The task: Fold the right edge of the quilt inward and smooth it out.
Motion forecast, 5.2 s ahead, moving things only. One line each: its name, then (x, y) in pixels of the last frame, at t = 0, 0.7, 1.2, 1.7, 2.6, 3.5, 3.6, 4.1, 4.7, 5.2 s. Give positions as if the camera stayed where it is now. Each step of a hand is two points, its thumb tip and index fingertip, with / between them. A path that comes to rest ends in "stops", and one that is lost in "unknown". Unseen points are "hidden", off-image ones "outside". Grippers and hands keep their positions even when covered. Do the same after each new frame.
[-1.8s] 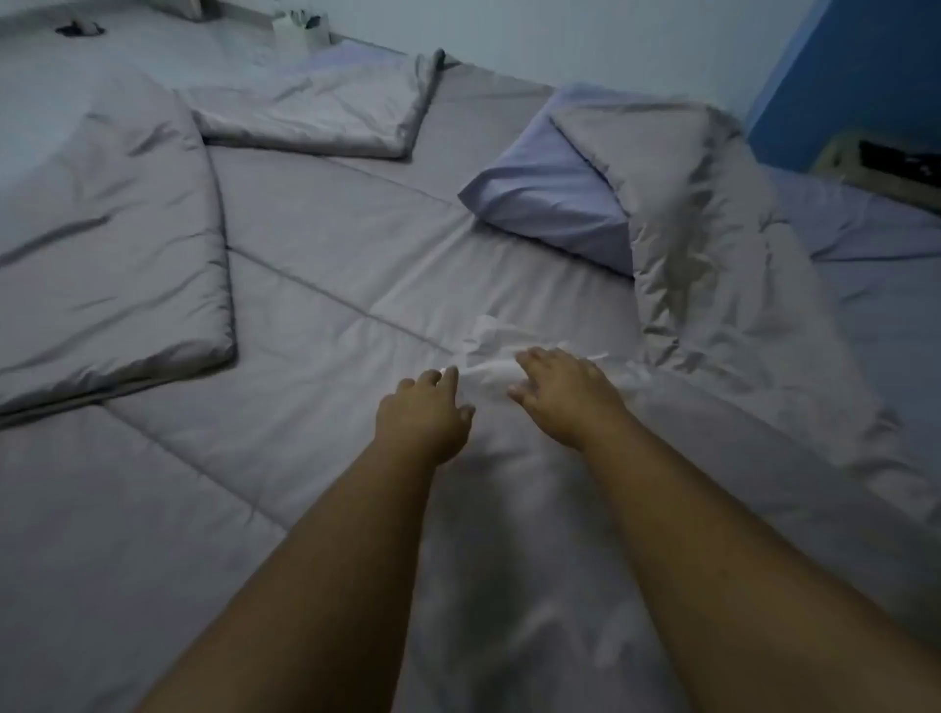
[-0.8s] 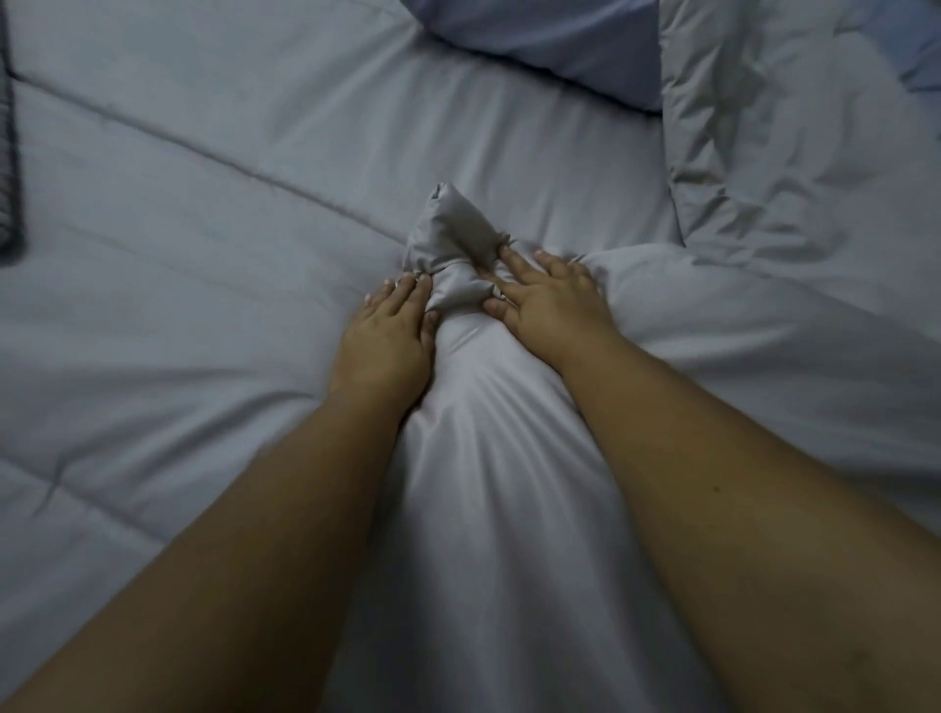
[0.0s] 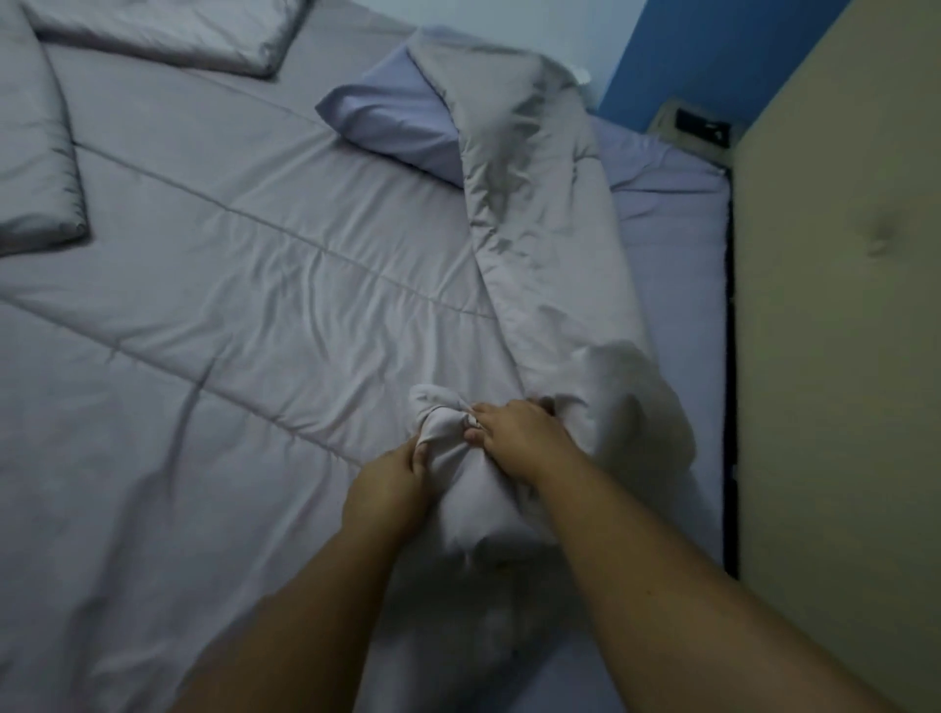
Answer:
gray quilt: (250, 265) (369, 389) (440, 419) (474, 415) (524, 454) (571, 527) (573, 535) (599, 554) (552, 537) (537, 503)
left hand: (424, 437)/(427, 437) outside/(609, 692) (647, 695)/(610, 635) (642, 649)/(618, 586) (641, 653)/(614, 585) (669, 702)/(654, 630) (665, 705)/(651, 631) (664, 711)/(652, 637) (627, 712)/(637, 646) (588, 689)/(601, 625)
right hand: (467, 427)/(471, 410) outside outside (681, 613)/(666, 566) outside outside outside outside outside outside

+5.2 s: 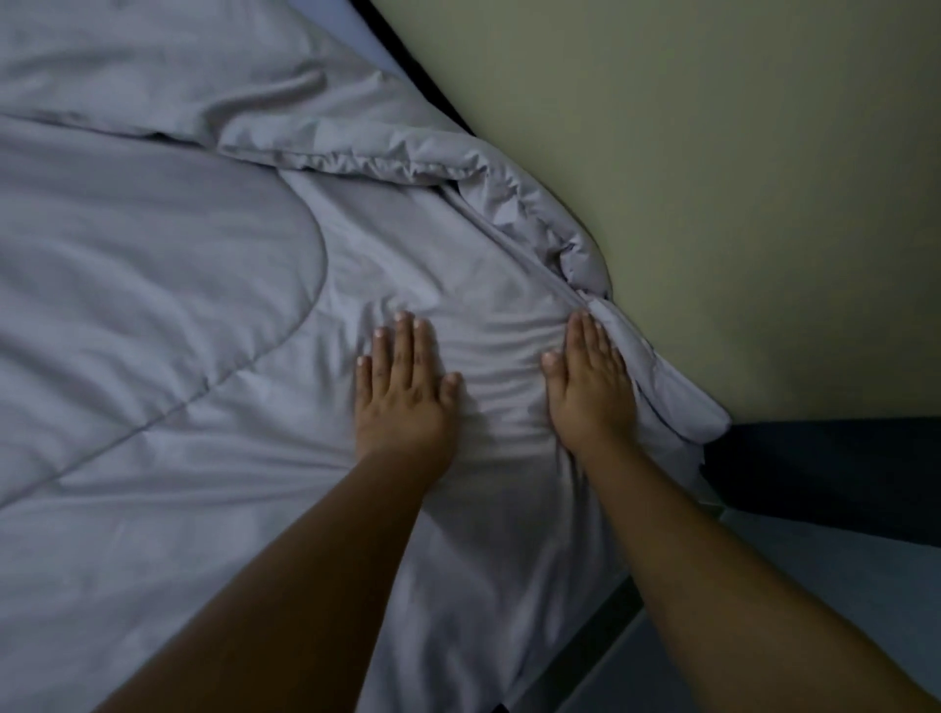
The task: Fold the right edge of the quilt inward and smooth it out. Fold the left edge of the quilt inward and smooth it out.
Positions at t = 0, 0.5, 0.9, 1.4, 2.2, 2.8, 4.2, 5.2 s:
gray quilt: (206, 294) (190, 287) (180, 274) (146, 276) outside outside outside outside
left hand: (447, 367)/(411, 313) (413, 254)/(366, 214) (402, 221)/(357, 179) (363, 278)/(312, 238) outside outside unknown
right hand: (552, 351)/(579, 312) (464, 226)/(466, 180) (433, 187)/(429, 143) (442, 252)/(448, 206) outside outside unknown

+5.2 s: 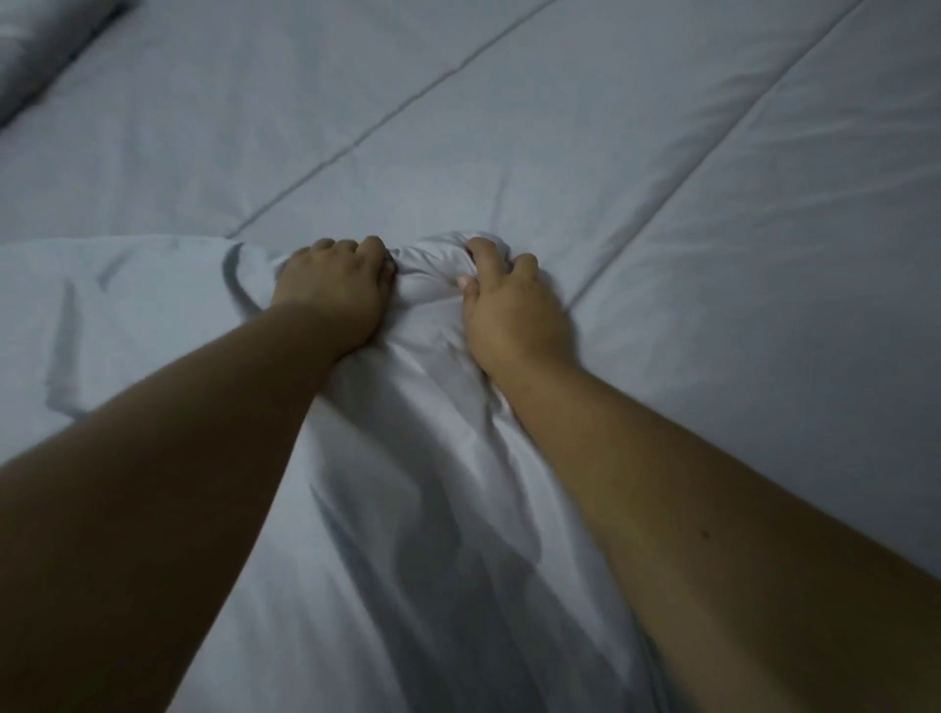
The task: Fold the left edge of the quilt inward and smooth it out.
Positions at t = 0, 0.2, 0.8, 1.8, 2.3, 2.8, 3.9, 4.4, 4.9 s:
gray quilt: (485, 162) (472, 177) (425, 211) (234, 442) (236, 491) (256, 515) (318, 363) (330, 267) (330, 267)
left hand: (389, 256)/(368, 258) (354, 347)/(334, 341) (207, 680)/(198, 606) outside outside outside outside outside outside
right hand: (467, 276)/(479, 244) (439, 372)/(451, 338) outside/(397, 655) outside outside outside outside outside outside

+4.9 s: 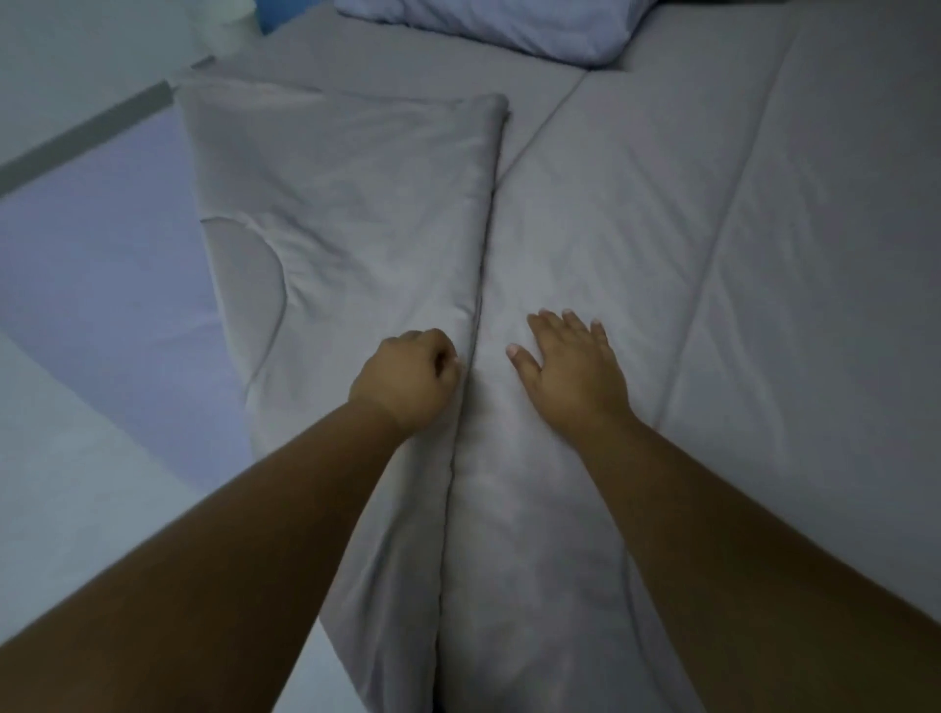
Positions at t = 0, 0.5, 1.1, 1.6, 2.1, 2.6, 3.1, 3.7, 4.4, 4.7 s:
gray quilt: (662, 279) (662, 279) (662, 279) (623, 225) (575, 198) (425, 178) (256, 171) (174, 162) (242, 111) (279, 107)
left hand: (453, 354)/(447, 359) (393, 175)/(390, 166) (418, 108)/(421, 94) (430, 137)/(436, 116) (366, 178)/(375, 165) (163, 198)/(191, 191) outside outside (94, 132)/(98, 160) (129, 102)/(142, 141)
right hand: (514, 345)/(533, 314) (457, 191)/(485, 173) (459, 139)/(487, 125) (470, 171)/(492, 155) (412, 204)/(430, 189) (210, 250)/(229, 233) (70, 229)/(86, 221) (72, 206)/(98, 190) (159, 136)/(186, 126) (192, 118)/(219, 110)

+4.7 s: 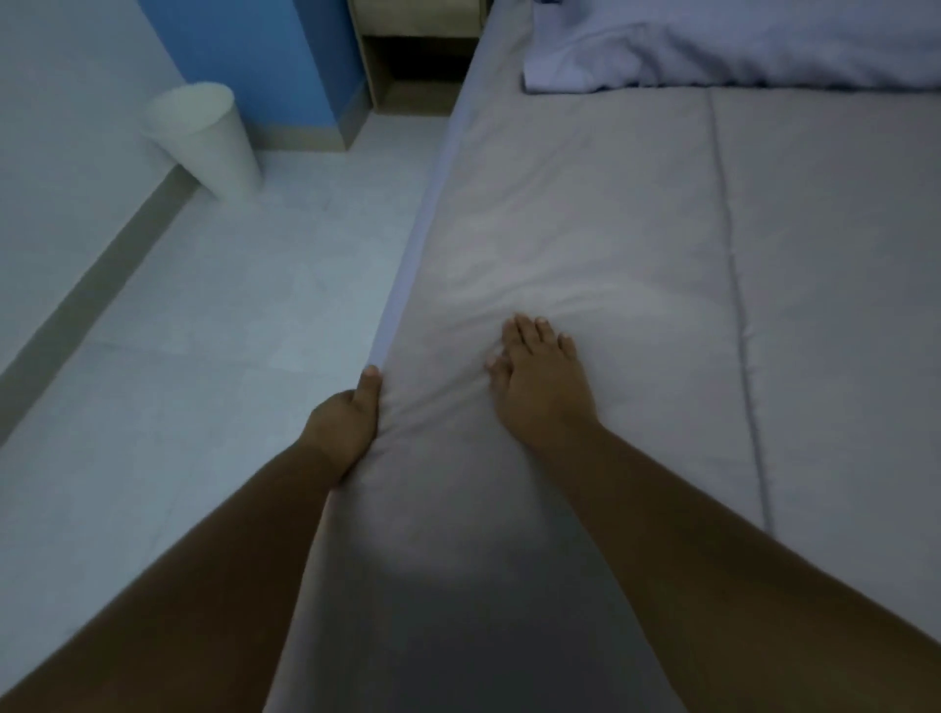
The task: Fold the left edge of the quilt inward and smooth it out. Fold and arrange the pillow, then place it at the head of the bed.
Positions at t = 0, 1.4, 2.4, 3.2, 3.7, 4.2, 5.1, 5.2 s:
gray quilt: (720, 309) (652, 195) outside (927, 48) outside outside outside outside
left hand: (372, 364)/(367, 404) (480, 133)/(471, 146) outside outside outside outside outside outside
right hand: (495, 355)/(509, 317) (517, 163)/(553, 152) outside outside outside outside outside outside

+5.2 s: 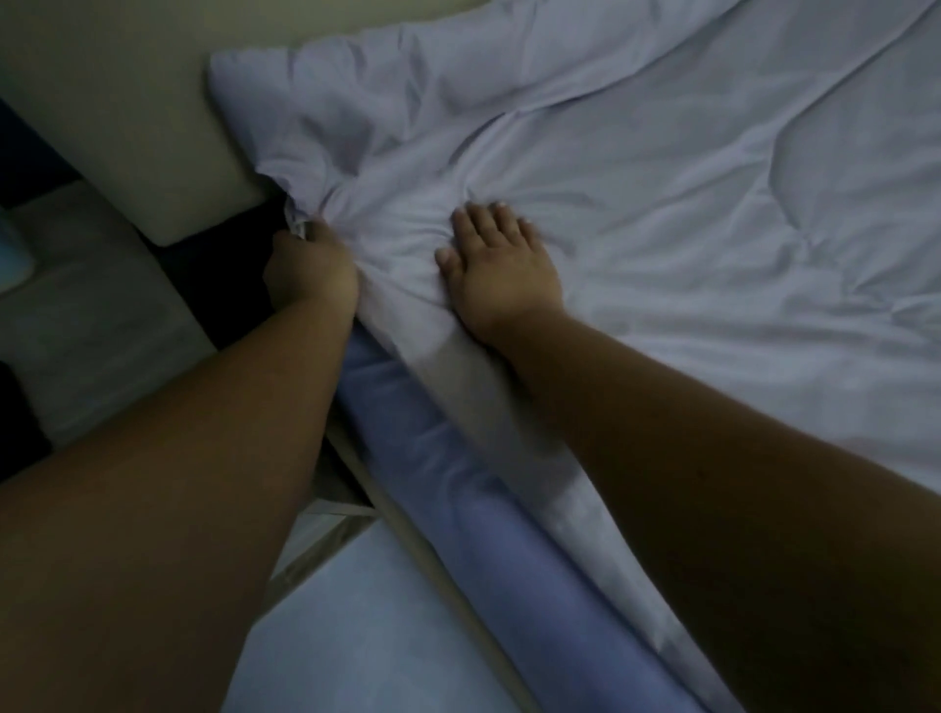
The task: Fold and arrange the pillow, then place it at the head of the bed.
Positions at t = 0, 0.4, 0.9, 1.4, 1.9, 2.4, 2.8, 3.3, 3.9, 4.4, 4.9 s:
gray quilt: (720, 221) (714, 223) (779, 267) outside stops
lavender pillow: outside outside outside outside outside outside outside outside (929, 690) (883, 629) (883, 629)
left hand: (300, 215)/(286, 242) (269, 241)/(249, 257) (269, 249)/(239, 242) (624, 132)/(533, 99) outside outside outside outside outside outside outside
right hand: (444, 246)/(460, 205) (416, 254)/(435, 210) (448, 290)/(466, 243) (802, 209)/(827, 156) outside outside outside outside outside outside outside

